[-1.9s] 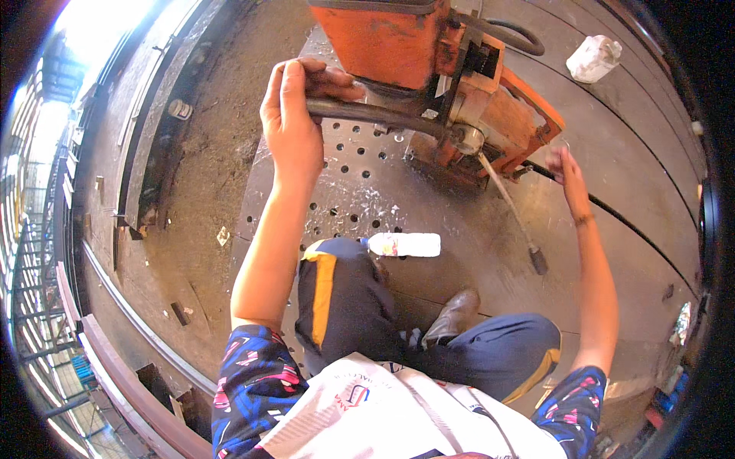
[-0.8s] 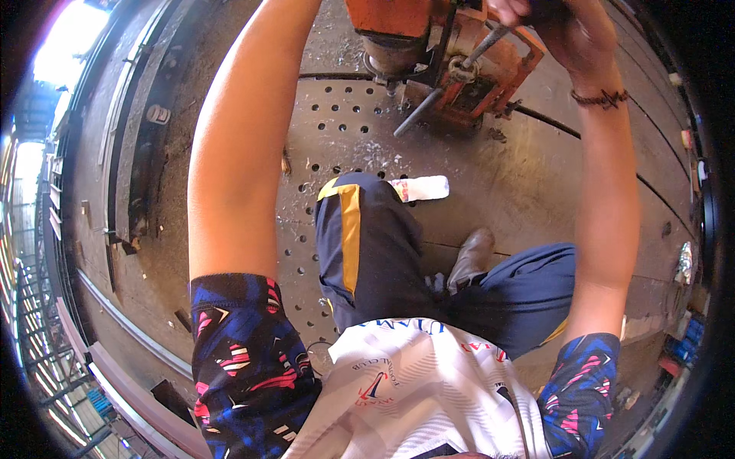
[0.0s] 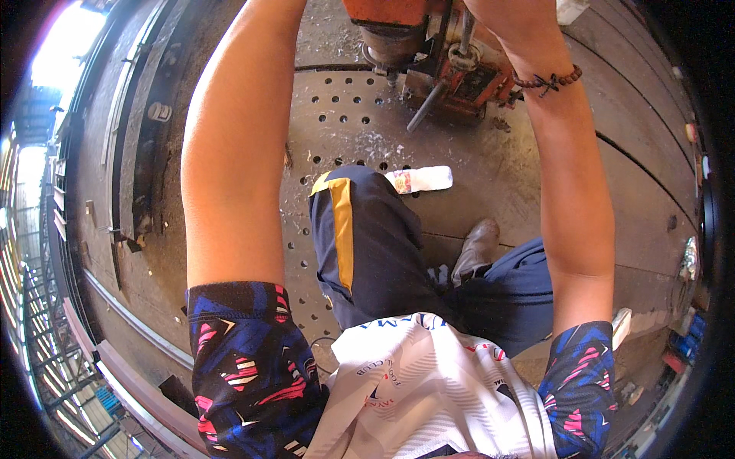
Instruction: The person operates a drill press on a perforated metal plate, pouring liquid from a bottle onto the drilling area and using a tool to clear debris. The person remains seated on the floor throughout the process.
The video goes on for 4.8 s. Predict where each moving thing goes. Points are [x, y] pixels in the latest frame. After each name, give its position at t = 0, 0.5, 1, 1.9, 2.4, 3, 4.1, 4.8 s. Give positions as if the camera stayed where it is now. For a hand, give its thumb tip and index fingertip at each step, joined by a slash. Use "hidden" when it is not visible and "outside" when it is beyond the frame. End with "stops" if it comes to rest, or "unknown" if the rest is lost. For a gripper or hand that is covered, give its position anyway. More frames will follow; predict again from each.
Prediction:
drill press feed lever with black grip: [466, 28] [470, 32] [470, 33] [473, 31] [469, 20] [473, 12] [387, 22] [540, 95]
right hand: outside outside outside outside outside [506, 21]/[491, 29] [580, 123]/[581, 129] [589, 163]/[600, 163]

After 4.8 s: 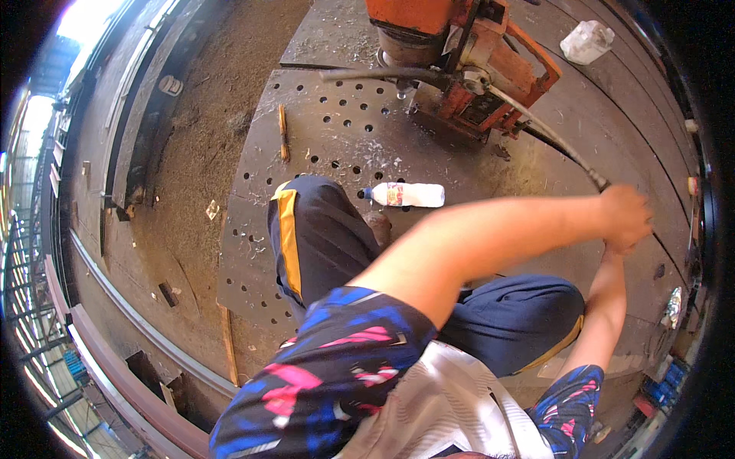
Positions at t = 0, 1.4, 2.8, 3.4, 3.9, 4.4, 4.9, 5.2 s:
clear plastic bottle with blue cap: [405, 195] [405, 195] [405, 195] [405, 195] [405, 195] [403, 195] [400, 192] [401, 179]
drill press feed lever with black grip: [549, 132] [511, 159] [533, 142] outside [412, 35] [403, 29] [386, 30] [390, 29]
left hand: [630, 244]/[632, 232] [404, 115]/[405, 98] [259, 67]/[244, 62] outside outside outside outside outside
right hand: [585, 206]/[596, 208] [517, 208]/[517, 208] [569, 200]/[572, 187] outside [390, 163]/[373, 138] [420, 208]/[422, 183] [395, 203]/[412, 187] [391, 171]/[393, 175]

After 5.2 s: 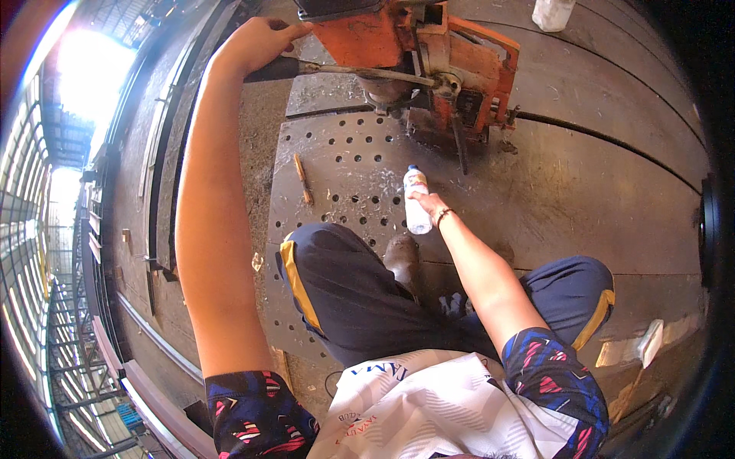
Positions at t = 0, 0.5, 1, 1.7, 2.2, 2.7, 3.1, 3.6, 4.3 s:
clear plastic bottle with blue cap: [417, 200] [409, 184] [414, 180] [421, 205] [415, 189] [417, 190] [417, 186] [413, 191] [416, 194]
drill press feed lever with black grip: [350, 71] [350, 71] [350, 71] [355, 71] [353, 71] [353, 71] [352, 72] [352, 70] [367, 61]
right hand: [407, 194]/[411, 197] [399, 182]/[403, 186] [408, 184]/[424, 175] [407, 206]/[414, 207] [408, 192]/[421, 185] [411, 193]/[426, 183] [408, 189]/[416, 188] [412, 187]/[414, 185] [399, 195]/[407, 189]

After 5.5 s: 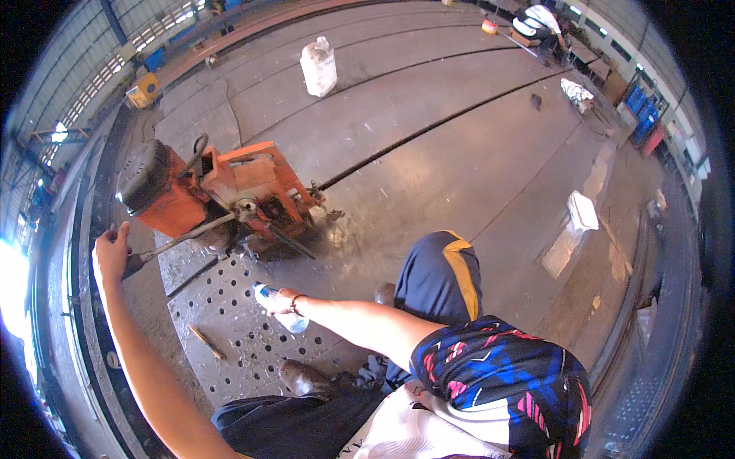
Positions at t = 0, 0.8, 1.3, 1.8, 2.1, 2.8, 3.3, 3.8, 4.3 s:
clear plastic bottle with blue cap: [281, 309] [300, 286] stops
drill press feed lever with black grip: [178, 240] [187, 255] [182, 262] [183, 258] [180, 257] [183, 259] stops
left hand: [125, 221]/[116, 234] [139, 245]/[134, 255] [137, 239]/[133, 248] [143, 240]/[140, 243] [140, 238]/[137, 242] [140, 239]/[141, 244] [140, 239]/[142, 244] [138, 242]/[141, 247] [117, 248]/[138, 232]
right hand: [269, 314]/[274, 307] [286, 294]/[297, 293] [293, 285]/[301, 290] stops

